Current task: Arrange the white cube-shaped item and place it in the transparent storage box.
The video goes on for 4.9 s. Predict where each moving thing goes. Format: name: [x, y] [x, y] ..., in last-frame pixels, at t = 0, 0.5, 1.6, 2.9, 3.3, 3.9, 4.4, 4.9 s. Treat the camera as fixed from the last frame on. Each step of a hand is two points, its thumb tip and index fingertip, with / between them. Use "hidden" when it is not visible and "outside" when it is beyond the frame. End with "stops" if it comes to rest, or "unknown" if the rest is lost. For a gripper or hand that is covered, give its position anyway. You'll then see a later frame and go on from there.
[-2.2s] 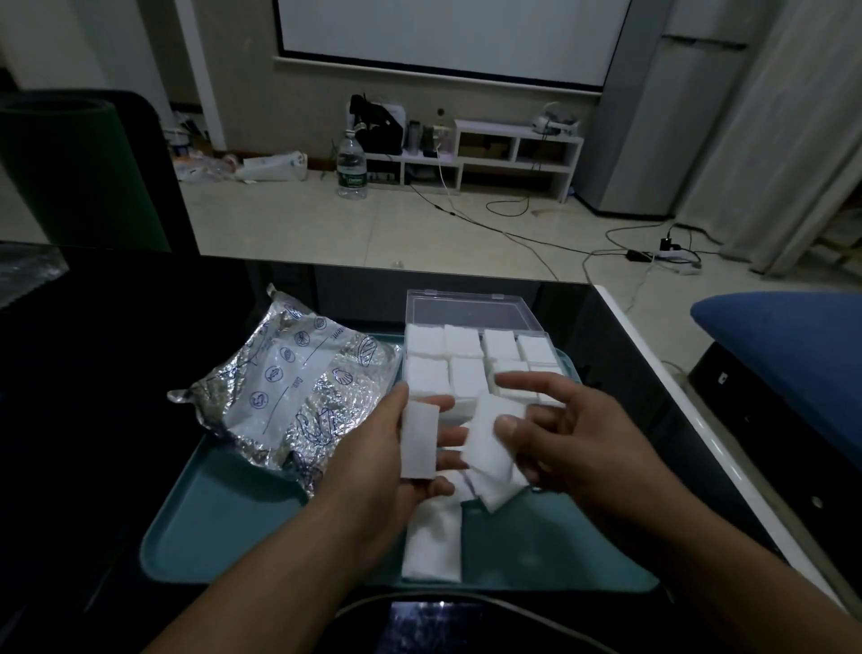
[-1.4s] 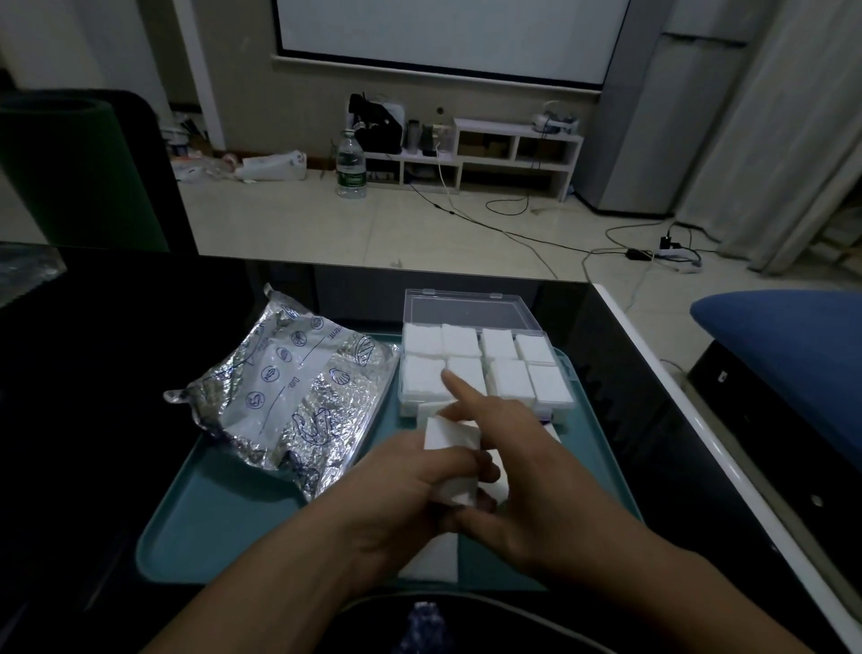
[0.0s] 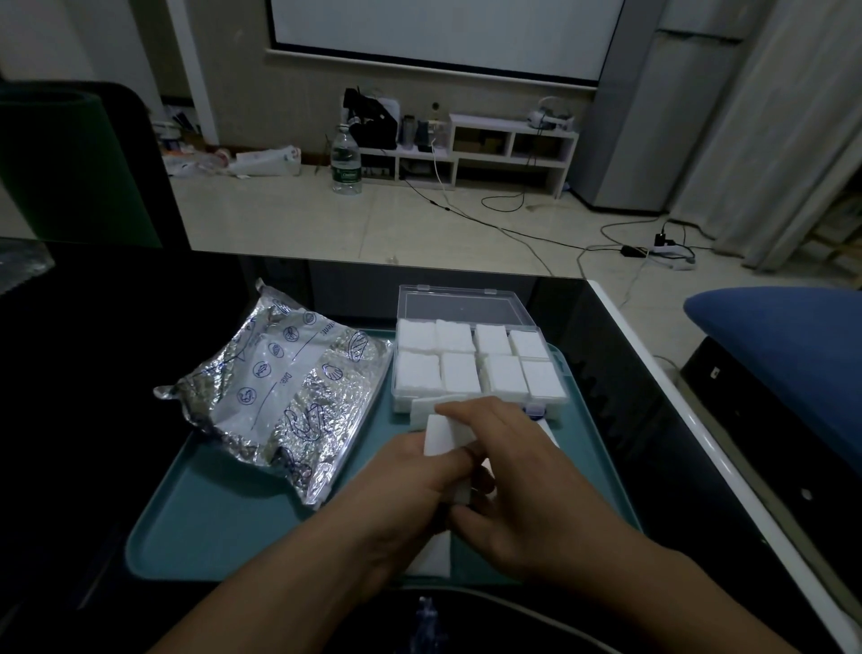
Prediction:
small stack of white cotton pads: [447, 452] [443, 439] [454, 435] [528, 339] stops
left hand: [491, 449]/[495, 460] [484, 430]/[492, 459] [480, 429]/[489, 468] [508, 322]/[515, 317] [517, 337]/[517, 331] [516, 331]/[527, 318] [479, 376]/[512, 370] [457, 471]/[453, 439]
right hand: [443, 507]/[427, 409] [448, 490]/[427, 402] [467, 421]/[452, 412] [533, 326]/[551, 322] [541, 335]/[546, 336] [546, 316]/[537, 325] [543, 411]/[527, 406] [460, 490]/[473, 438]

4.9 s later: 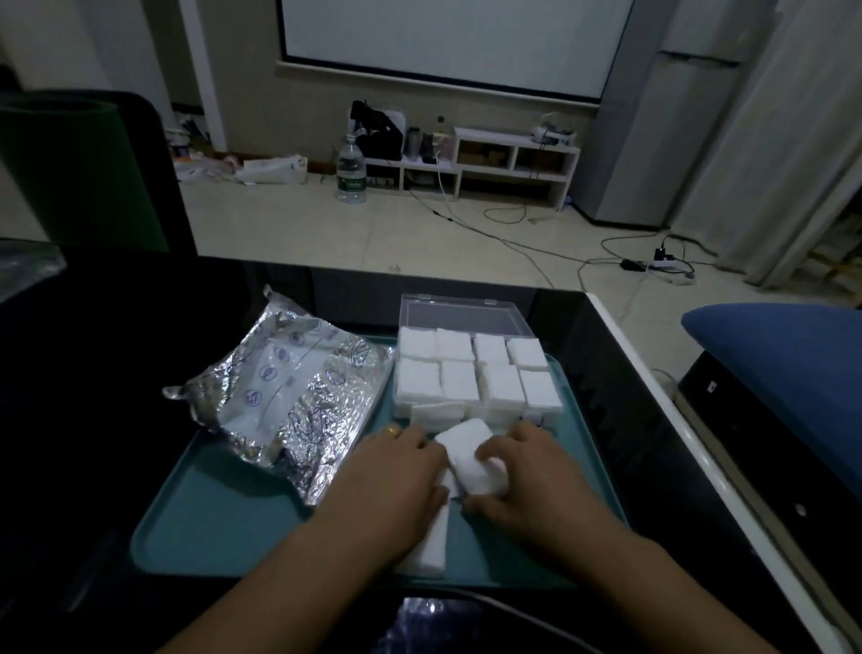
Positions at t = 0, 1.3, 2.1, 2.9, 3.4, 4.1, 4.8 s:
small stack of white cotton pads: [471, 454] [448, 450] [479, 446] [487, 456] [458, 457] [466, 461] [475, 446]
left hand: [454, 476]/[451, 445] [461, 417]/[485, 411] [467, 381]/[511, 425] [473, 389]/[507, 422] [507, 454]/[512, 445] [510, 474]/[518, 465] [515, 452]/[526, 462]
right hand: [456, 495]/[470, 445] [451, 449]/[466, 420] [460, 493]/[467, 396] [472, 509]/[488, 362] [451, 525]/[446, 411] [457, 514]/[445, 424] [465, 505]/[461, 409]

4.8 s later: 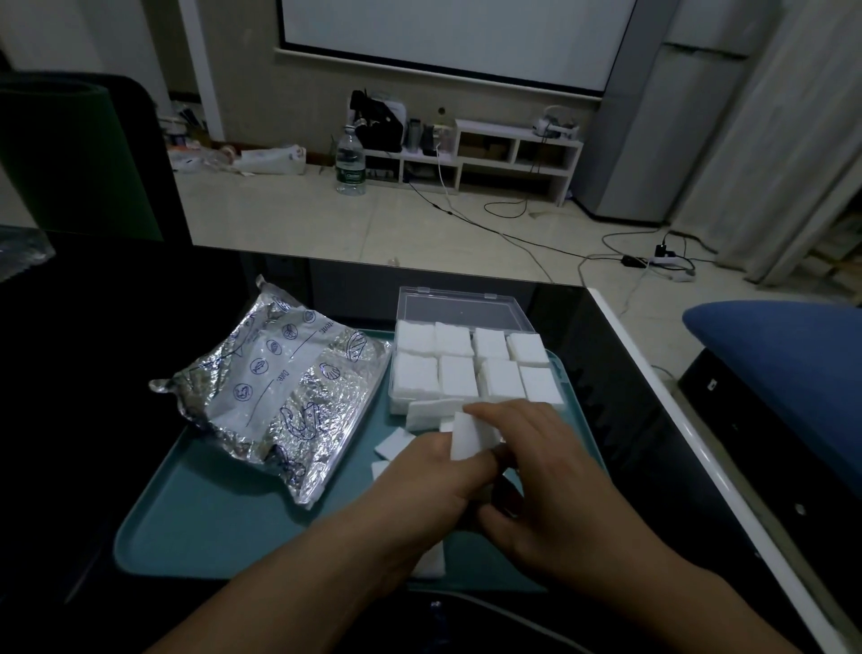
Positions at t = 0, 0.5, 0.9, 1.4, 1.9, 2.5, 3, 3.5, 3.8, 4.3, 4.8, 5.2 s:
small stack of white cotton pads: [474, 444] [479, 443] [480, 441] [470, 437] [552, 375] [539, 379] [538, 388] [537, 378] stops
white square cotton pad: hidden hidden hidden [541, 458] [541, 458] [541, 458] [541, 458] [541, 458] [541, 458] [532, 473] [503, 440] [471, 433]
left hand: [516, 450]/[528, 461] [519, 447]/[528, 469] [516, 449]/[525, 471] [502, 429]/[522, 448] [513, 421]/[512, 423] [530, 394]/[518, 384] [535, 397]/[524, 381] [539, 381]/[534, 366] [461, 430]/[469, 423] [454, 483]/[454, 465] [493, 435]/[491, 435] [445, 413]/[465, 430]
right hand: [463, 506]/[460, 405] [469, 503]/[463, 402] [464, 513]/[462, 403] [479, 477]/[485, 388] [568, 356]/[563, 352] [540, 361]/[539, 357] [537, 370]/[550, 354] [581, 344]/[577, 345] [544, 448]/[547, 427] [547, 450]/[545, 452] [514, 408]/[511, 421] [489, 408]/[488, 415]

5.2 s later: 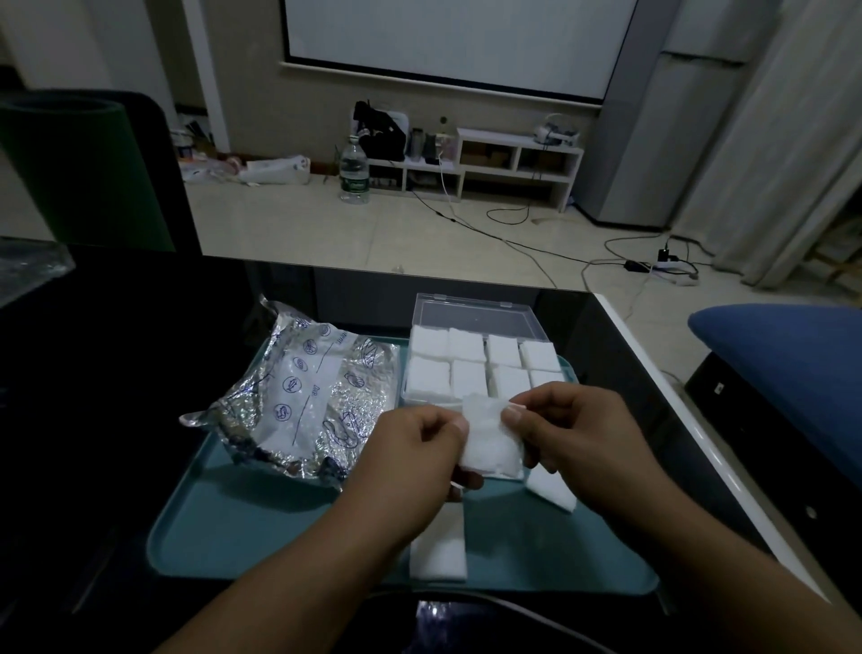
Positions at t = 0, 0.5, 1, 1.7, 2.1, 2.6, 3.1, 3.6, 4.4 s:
white square cotton pad: [492, 436] [484, 441] [488, 449] [484, 445] [479, 444] [477, 442] [479, 431] [464, 399] [427, 375]
left hand: [464, 417]/[483, 434] [455, 409]/[487, 430] [452, 420]/[477, 444] [460, 413]/[489, 432] [474, 444]/[485, 433] [480, 452]/[481, 430] [467, 422]/[472, 435] [445, 384]/[449, 389] [401, 433]/[409, 413]
right hand: [506, 412]/[505, 418] [490, 416]/[498, 427] [498, 418]/[498, 431] [487, 420]/[492, 432] [489, 421]/[491, 431] [494, 405]/[485, 414] [498, 419]/[495, 395] [474, 378]/[471, 373] [423, 355]/[429, 348]

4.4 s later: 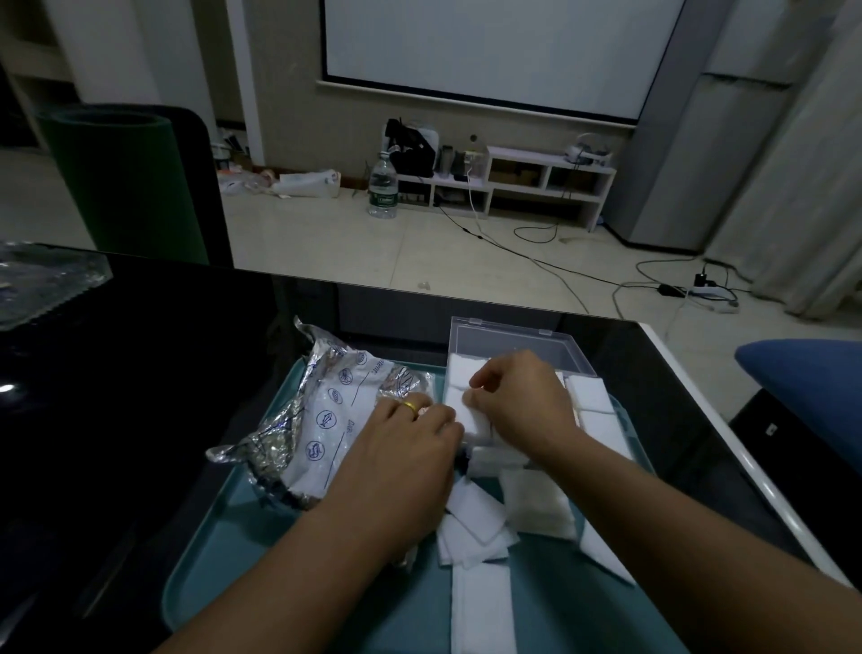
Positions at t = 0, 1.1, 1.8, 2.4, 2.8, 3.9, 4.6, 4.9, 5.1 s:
pile of white cotton pads: [537, 503] [537, 503] [528, 507] [550, 528] [569, 550] [569, 550] [552, 547] [556, 549] [545, 543]
left hand: [439, 477]/[447, 454] [484, 477]/[520, 408] [483, 589]/[466, 567] [517, 541]/[491, 513] [493, 503]/[502, 473] [529, 550]/[516, 515] [493, 500]/[491, 501] [522, 520]/[528, 522] [565, 561]/[535, 551]
right hand: [463, 388]/[469, 380] [575, 522]/[546, 470] [528, 530]/[517, 466] [547, 542]/[534, 488] [648, 453]/[635, 446] [578, 514]/[578, 476] [565, 530]/[550, 491] [577, 536]/[560, 518] [651, 464]/[631, 467]

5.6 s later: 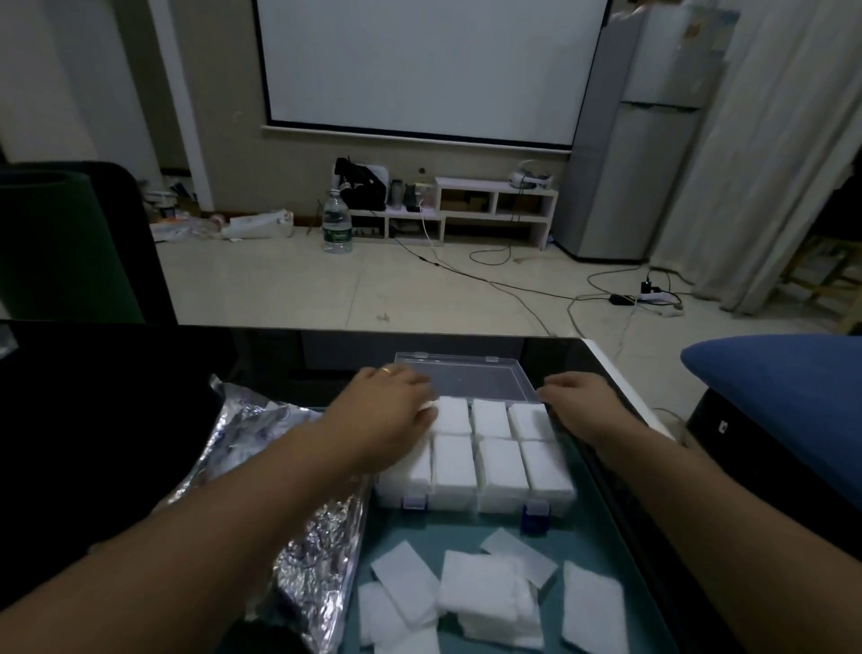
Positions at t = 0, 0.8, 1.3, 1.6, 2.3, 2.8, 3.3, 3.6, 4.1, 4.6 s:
transparent storage box with hinged lid: [471, 440] [471, 440] [471, 440] [471, 440] [472, 443] [475, 467] [475, 461] [471, 458] stops
left hand: [440, 403]/[442, 389] [441, 449]/[441, 410] [436, 438]/[429, 400] [383, 361]/[395, 365] [376, 366]/[400, 348] [417, 502]/[425, 475] [429, 531]/[420, 476] [431, 527]/[425, 486] [427, 496]/[418, 482] [443, 492]/[429, 462]
right hand: [544, 393]/[538, 396] [499, 395]/[489, 365] [450, 419]/[438, 403] [553, 364]/[543, 365] [575, 368]/[543, 360] [556, 494]/[536, 467] [504, 522]/[528, 465] [520, 515]/[523, 462] [533, 505]/[533, 459] [528, 497]/[536, 453]

